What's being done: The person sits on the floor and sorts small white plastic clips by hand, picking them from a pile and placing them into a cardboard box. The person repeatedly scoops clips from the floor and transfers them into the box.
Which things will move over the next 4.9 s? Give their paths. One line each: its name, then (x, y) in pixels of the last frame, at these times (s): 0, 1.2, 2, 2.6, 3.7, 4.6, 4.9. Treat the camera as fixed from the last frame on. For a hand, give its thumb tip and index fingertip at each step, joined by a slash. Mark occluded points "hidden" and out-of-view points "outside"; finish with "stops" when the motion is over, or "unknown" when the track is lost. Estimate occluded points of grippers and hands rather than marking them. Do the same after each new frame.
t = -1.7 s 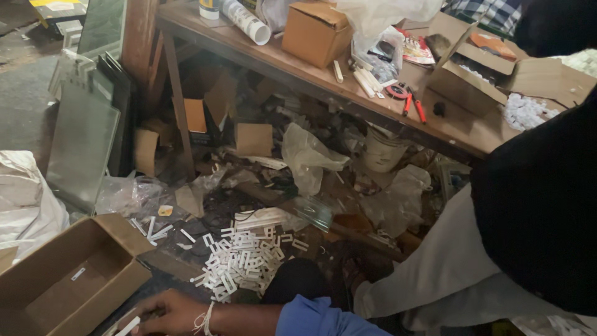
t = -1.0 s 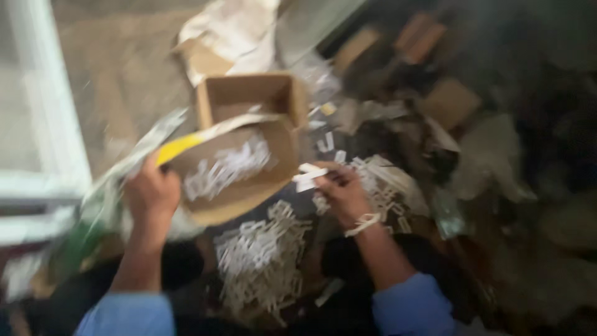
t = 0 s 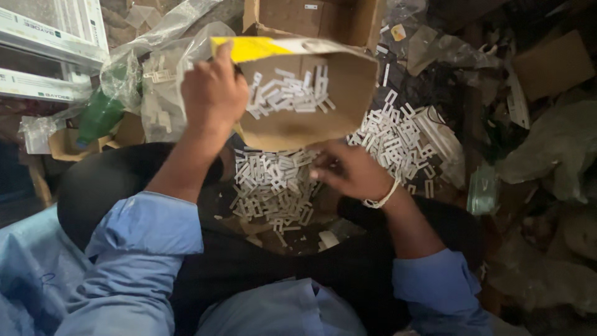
yellow and white cardboard box: (297, 93) (342, 154) (357, 171) (323, 139) (337, 167) (307, 111) (343, 151)
left hand: (234, 74)/(229, 41) (288, 126)/(290, 98) (295, 130)/(297, 111) (274, 110)/(275, 86) (282, 126)/(286, 103) (252, 88)/(249, 60) (279, 111)/(284, 91)
right hand: (315, 177)/(313, 155) (323, 162)/(315, 140) (308, 168)/(301, 159) (335, 144)/(331, 140) (318, 160)/(308, 148) (334, 152)/(333, 146) (332, 158)/(337, 155)

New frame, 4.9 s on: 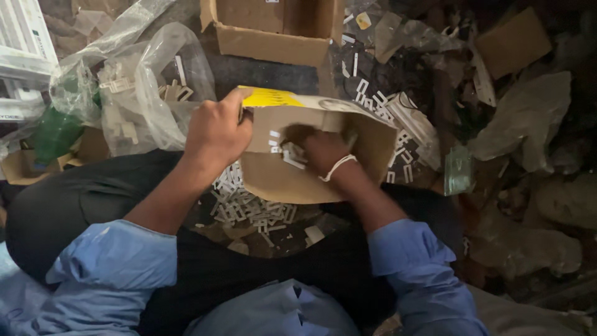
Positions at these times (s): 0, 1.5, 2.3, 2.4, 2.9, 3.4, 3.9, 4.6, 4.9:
yellow and white cardboard box: (315, 147) (302, 144) (261, 116) (253, 114) (281, 124) (328, 166) (262, 109) (316, 146) (305, 151)
white plastic clip: hidden hidden (323, 138) (344, 134) hidden hidden hidden hidden hidden
left hand: (244, 112)/(248, 90) (241, 119)/(243, 90) (215, 94)/(207, 79) (208, 93)/(198, 81) (226, 99)/(222, 76) (271, 128)/(276, 106) (216, 90)/(208, 71) (255, 107)/(255, 83) (254, 109)/(254, 89)
right hand: (308, 154)/(313, 150) (305, 164)/(305, 156) (331, 142)/(326, 137) (355, 138)/(350, 133) (379, 133)/(379, 127) (291, 163)/(291, 154) (376, 120)/(375, 110) (325, 152)/(325, 147) (325, 152)/(326, 149)

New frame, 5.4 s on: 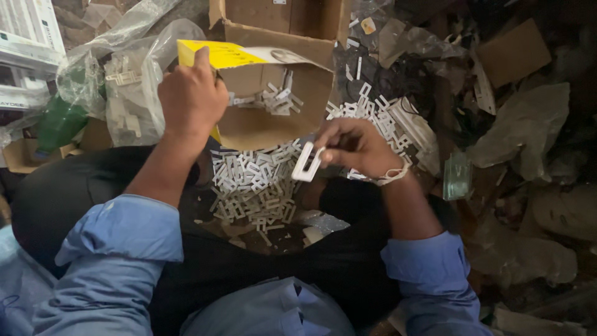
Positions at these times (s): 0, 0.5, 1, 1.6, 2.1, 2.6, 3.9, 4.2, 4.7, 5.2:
yellow and white cardboard box: (264, 95) (301, 128) (303, 153) (264, 113) (263, 108) (297, 144) (306, 138) (281, 138) (269, 104) (300, 149)
white plastic clip: hidden hidden hidden hidden hidden hidden hidden (291, 184) (272, 196) hidden
left hand: (216, 79)/(204, 49) (253, 110)/(250, 75) (262, 122)/(259, 92) (222, 91)/(212, 77) (213, 85)/(203, 66) (247, 108)/(247, 80) (246, 103)/(246, 74) (229, 96)/(226, 88) (218, 83)/(211, 60) (249, 105)/(250, 86)
right hand: (321, 157)/(318, 148) (323, 141)/(323, 132) (311, 151)/(310, 142) (321, 135)/(324, 126) (400, 131)/(416, 120) (308, 168)/(305, 163) (310, 159)/(301, 151) (293, 179)/(285, 175) (284, 185)/(279, 176) (316, 166)/(309, 149)

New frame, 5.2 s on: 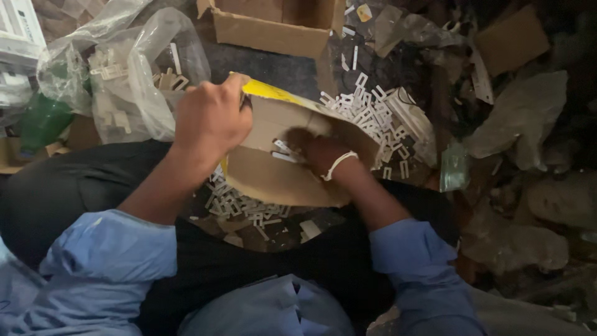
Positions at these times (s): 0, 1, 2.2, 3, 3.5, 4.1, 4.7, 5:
yellow and white cardboard box: (297, 145) (304, 134) (278, 112) (273, 133) (266, 112) (278, 114) (281, 121) (254, 95)
white plastic clip: hidden hidden hidden hidden hidden hidden (288, 168) (284, 186)
left hand: (242, 100)/(242, 80) (247, 103)/(248, 76) (224, 82)/(214, 66) (217, 83)/(211, 69) (204, 77)/(199, 70) (214, 79)/(215, 66) (216, 80)/(216, 73) (199, 70)/(193, 62)
right hand: (312, 160)/(305, 142) (314, 157)/(316, 152) (340, 131)/(342, 124) (296, 158)/(296, 155) (288, 143)/(282, 131) (306, 136)/(304, 131) (277, 164)/(273, 161) (286, 170)/(278, 164)

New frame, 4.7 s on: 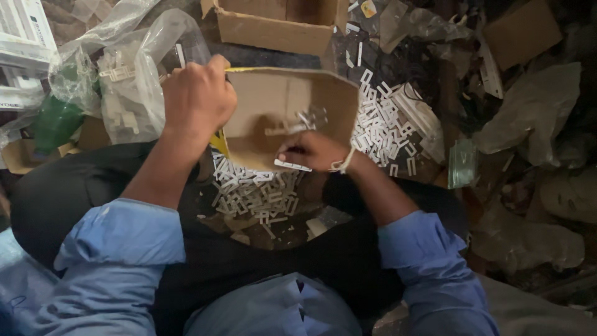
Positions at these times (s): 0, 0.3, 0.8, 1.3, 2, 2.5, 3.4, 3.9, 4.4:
yellow and white cardboard box: (285, 119) (258, 93) (305, 130) (273, 109) (276, 116) (292, 122) (273, 115) (277, 125) (256, 114)
white plastic clip: (293, 165) (288, 183) hidden hidden hidden hidden hidden hidden hidden
white plastic strip pieces: hidden hidden hidden (305, 122) (309, 111) (305, 140) (330, 128) (403, 140) hidden
left hand: (220, 79)/(219, 72) (203, 69)/(198, 61) (235, 86)/(241, 67) (217, 76)/(212, 66) (221, 81)/(217, 73) (233, 89)/(230, 80) (219, 82)/(214, 73) (215, 85)/(219, 75) (199, 83)/(198, 69)
right hand: (282, 162)/(277, 159) (290, 167)/(282, 161) (317, 143)/(324, 139) (318, 115)/(314, 108) (325, 115)/(314, 97) (299, 119)/(292, 134) (336, 104)/(333, 111) (453, 115)/(449, 105) outside

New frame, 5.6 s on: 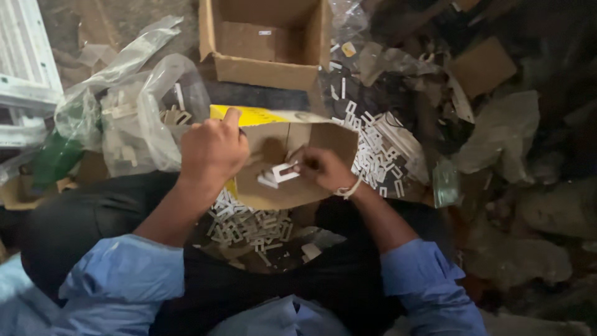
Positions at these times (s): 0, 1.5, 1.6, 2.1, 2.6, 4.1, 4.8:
yellow and white cardboard box: (287, 157) (296, 163) (294, 159) (281, 163) (260, 147) (265, 144) (290, 154)
small white plastic piece: hidden (276, 196) (279, 197) (289, 167) hidden hidden hidden
left hand: (237, 131)/(232, 123) (241, 133)/(242, 118) (239, 132)/(240, 115) (224, 130)/(230, 112) (204, 113)/(206, 103) (213, 116)/(208, 110) (233, 130)/(235, 110)
right hand: (299, 171)/(293, 164) (289, 194)/(281, 191) (288, 194)/(282, 190) (298, 164)/(296, 155) outside (278, 192)/(272, 192) (311, 160)/(311, 149)

